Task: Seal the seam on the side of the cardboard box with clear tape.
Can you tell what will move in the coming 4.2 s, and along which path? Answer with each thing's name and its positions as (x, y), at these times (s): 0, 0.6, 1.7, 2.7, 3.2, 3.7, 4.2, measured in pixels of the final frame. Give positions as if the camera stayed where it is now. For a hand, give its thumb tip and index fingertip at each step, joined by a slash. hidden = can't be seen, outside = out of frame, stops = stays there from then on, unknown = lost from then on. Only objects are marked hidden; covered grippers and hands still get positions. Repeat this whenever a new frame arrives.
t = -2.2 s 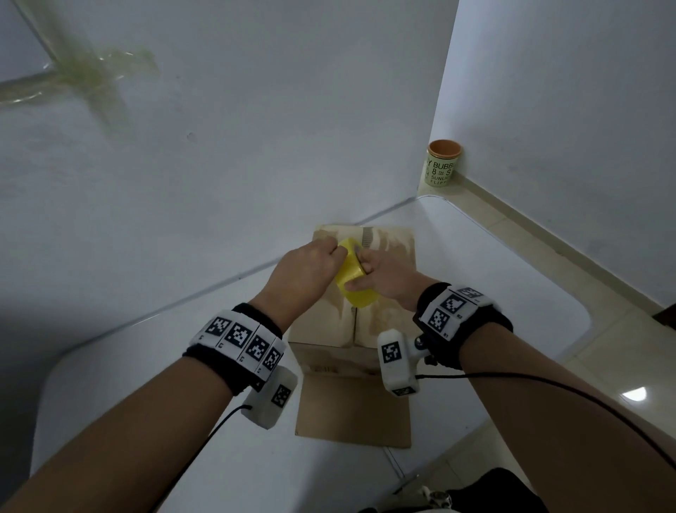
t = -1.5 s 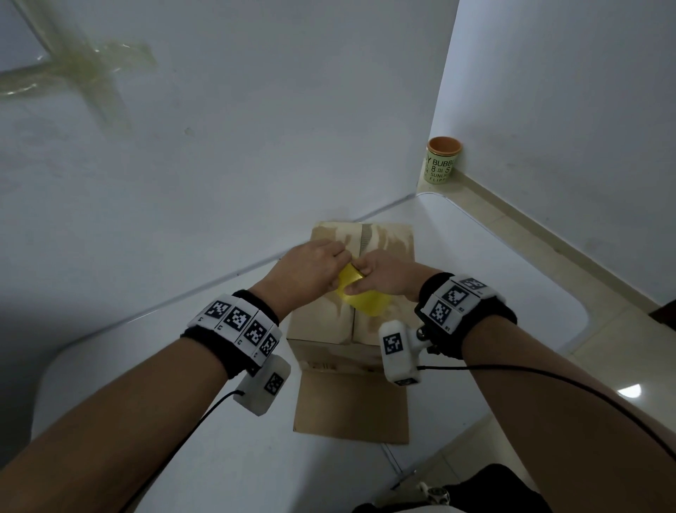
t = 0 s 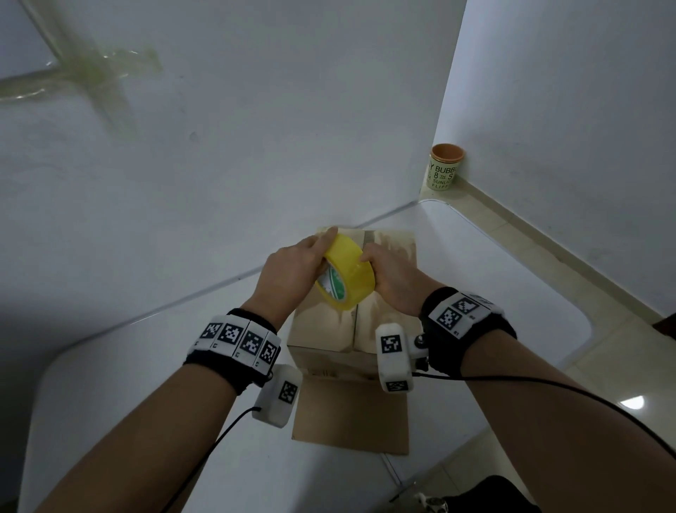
yellowish roll of clear tape: (345, 273) (345, 268) (343, 270) (361, 286) (365, 295) (360, 292) (359, 298)
left hand: (322, 260)/(333, 227) (322, 262)/(328, 229) (320, 259)/(324, 229) (315, 285)/(329, 280) (341, 280)/(339, 280) (325, 264)/(324, 268) (319, 269)/(317, 268)
right hand: (353, 258)/(357, 261) (360, 264)/(358, 256) (346, 264)/(342, 264) (344, 289)/(356, 284) (350, 301)/(370, 292) (342, 290)/(357, 291) (332, 294)/(356, 294)

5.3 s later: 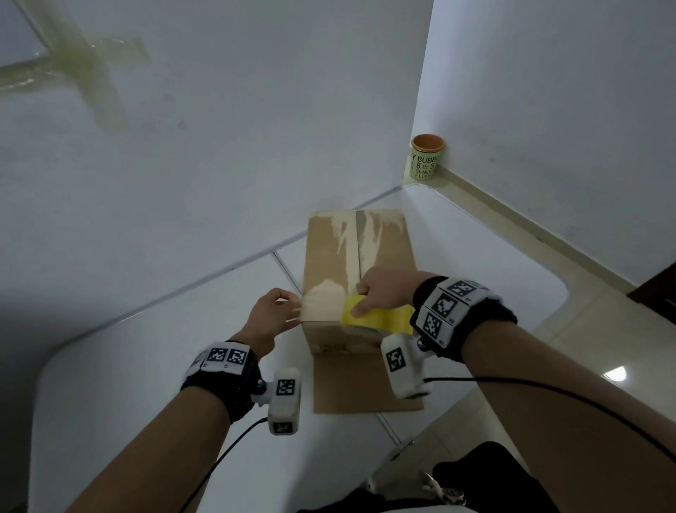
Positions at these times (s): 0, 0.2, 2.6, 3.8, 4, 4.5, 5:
yellowish roll of clear tape: (377, 315) (401, 304) hidden (393, 317) (389, 321) (384, 318) (382, 316)
left hand: (296, 305)/(297, 304) (325, 294)/(326, 295) (284, 313)/(275, 306) (369, 314)/(356, 310) (345, 278)/(343, 290) (300, 343)/(320, 323) (318, 323)/(318, 322)
right hand: (350, 311)/(378, 297) (369, 295)/(401, 288) unknown

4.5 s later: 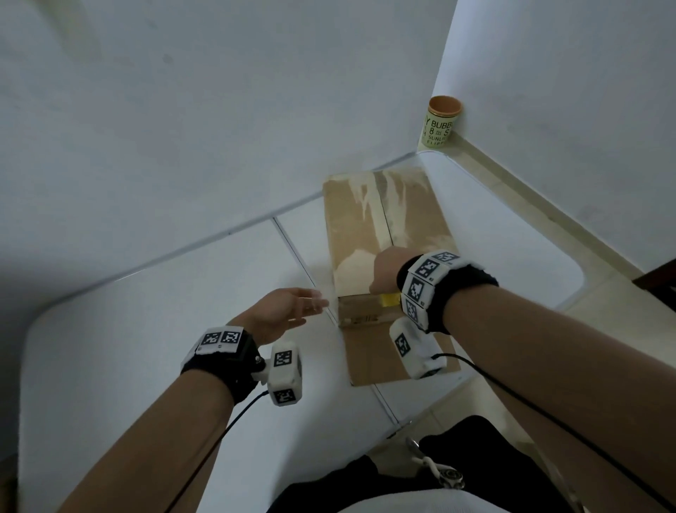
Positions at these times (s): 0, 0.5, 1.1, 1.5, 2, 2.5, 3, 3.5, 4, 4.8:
yellowish roll of clear tape: (392, 299) (390, 297) (396, 295) (392, 292) (400, 288) (414, 293) (490, 278) (502, 291) (508, 313) (504, 283)
left hand: (300, 320)/(322, 300) (320, 299)/(320, 298) (333, 286)/(325, 285) (335, 273)/(336, 289) (372, 291)/(373, 261) (367, 293)/(394, 247) (362, 291)/(398, 248) (378, 299)/(399, 249) (391, 298)/(399, 254) (389, 299)/(400, 257)
right hand: (372, 285)/(379, 276) (371, 285)/(377, 278) (374, 282)/(395, 279) (371, 279)/(391, 278) (380, 288)/(389, 274) (388, 290)/(406, 263) (473, 278)/(483, 267) (471, 285)/(516, 284) (493, 286)/(500, 291) (502, 287)/(509, 277)

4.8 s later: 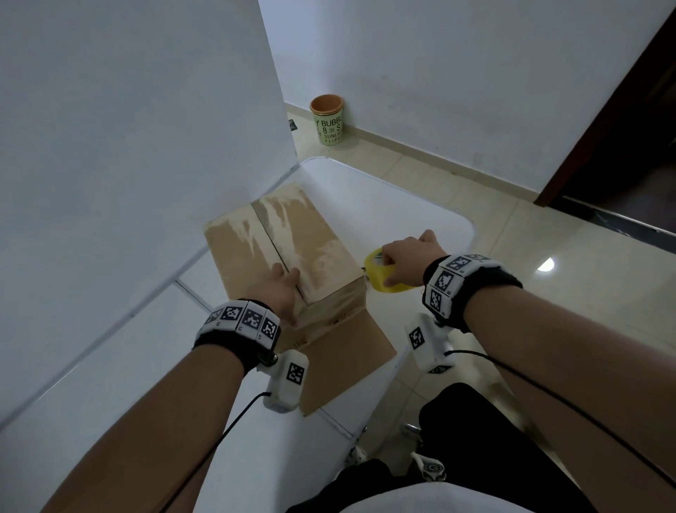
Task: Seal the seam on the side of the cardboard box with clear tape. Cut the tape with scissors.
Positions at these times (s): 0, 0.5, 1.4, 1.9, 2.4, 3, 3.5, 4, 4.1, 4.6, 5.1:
yellowish roll of clear tape: (388, 271) (396, 257) (357, 276) (355, 283) (366, 275) (366, 274) (365, 274) (367, 280) (366, 281) (377, 286) (379, 287)
black-handled scissors: (342, 261) (342, 261) (342, 261) (342, 261) (342, 261) (342, 261) (361, 266) (388, 280) (398, 291) (415, 328) (371, 334)
left hand: (295, 326)/(294, 280) (294, 325)/(295, 279) (273, 337)/(281, 287) (307, 299)/(296, 268) (370, 292)/(353, 274) (349, 295)/(346, 282) (349, 295)/(345, 283) (350, 297)/(349, 286) (348, 296)/(349, 285) (360, 301)/(360, 289) (365, 300)/(363, 291)
right hand: (385, 276)/(390, 263) (388, 257)/(400, 248) (358, 265)/(360, 267) (354, 277)/(360, 278) (364, 267)/(362, 272) (402, 263)/(388, 262) (381, 281)/(377, 271) (396, 288)/(406, 284) (399, 293)/(409, 289) (411, 348)/(420, 350) (366, 344)/(365, 347)

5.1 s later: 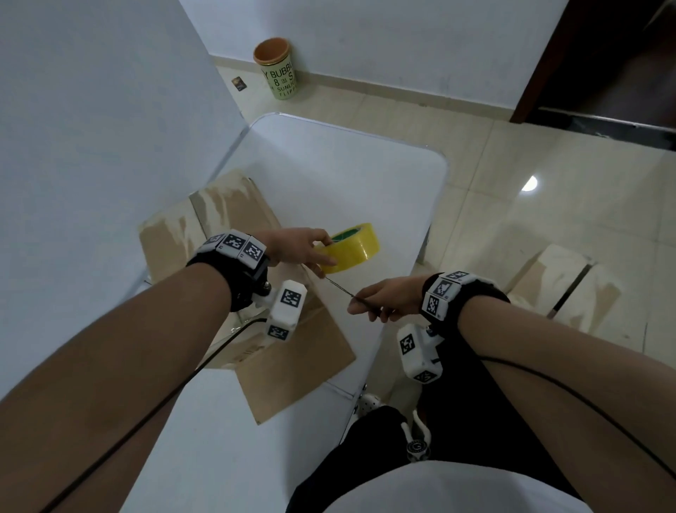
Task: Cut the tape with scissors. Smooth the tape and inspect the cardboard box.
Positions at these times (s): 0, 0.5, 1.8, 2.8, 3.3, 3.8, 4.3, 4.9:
yellowish roll of clear tape: (350, 248) (353, 244) (312, 197) (388, 196) stops
black-handled scissors: (353, 296) (342, 287) (355, 242) (351, 230) stops
left hand: (338, 264)/(336, 255) (339, 262)/(338, 252) (304, 210)/(299, 201) (301, 198)/(304, 189) (206, 266)/(216, 261) (225, 347)/(212, 346) (242, 332)/(229, 315) (198, 368)/(172, 379)
right hand: (348, 308)/(350, 310) (327, 296)/(329, 298) (355, 246)/(371, 249) (382, 208)/(383, 201) (256, 271)/(260, 271) (235, 324)/(246, 318) (249, 321)/(244, 312) (253, 319)/(247, 314)

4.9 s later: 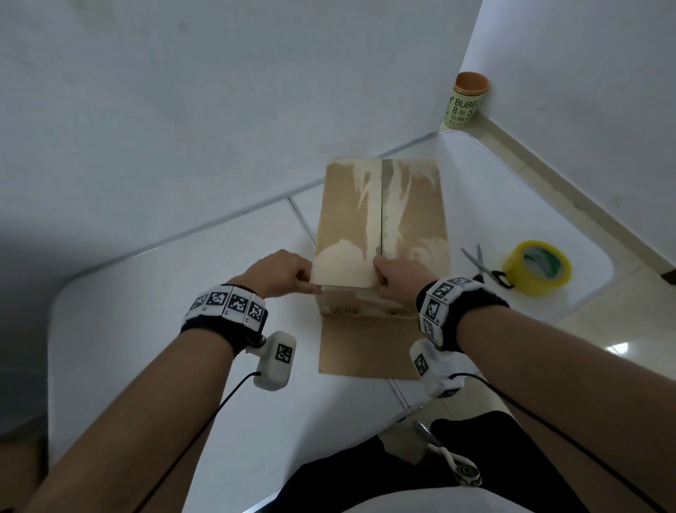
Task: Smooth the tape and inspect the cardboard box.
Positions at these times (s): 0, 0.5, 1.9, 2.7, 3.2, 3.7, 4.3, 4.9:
left hand: (320, 291)/(298, 285) (344, 289)/(341, 250) (446, 291)/(435, 276) (442, 292)/(432, 276) (442, 289)/(433, 275) (445, 289)/(432, 276) (367, 249)/(336, 208) (337, 235)/(317, 216)
right hand: (386, 285)/(386, 278) (383, 282)/(384, 276) (468, 277)/(449, 282) (448, 283)/(445, 291) (468, 299)/(464, 289) (461, 295)/(458, 288) (409, 240)/(445, 235) (402, 271)/(430, 233)

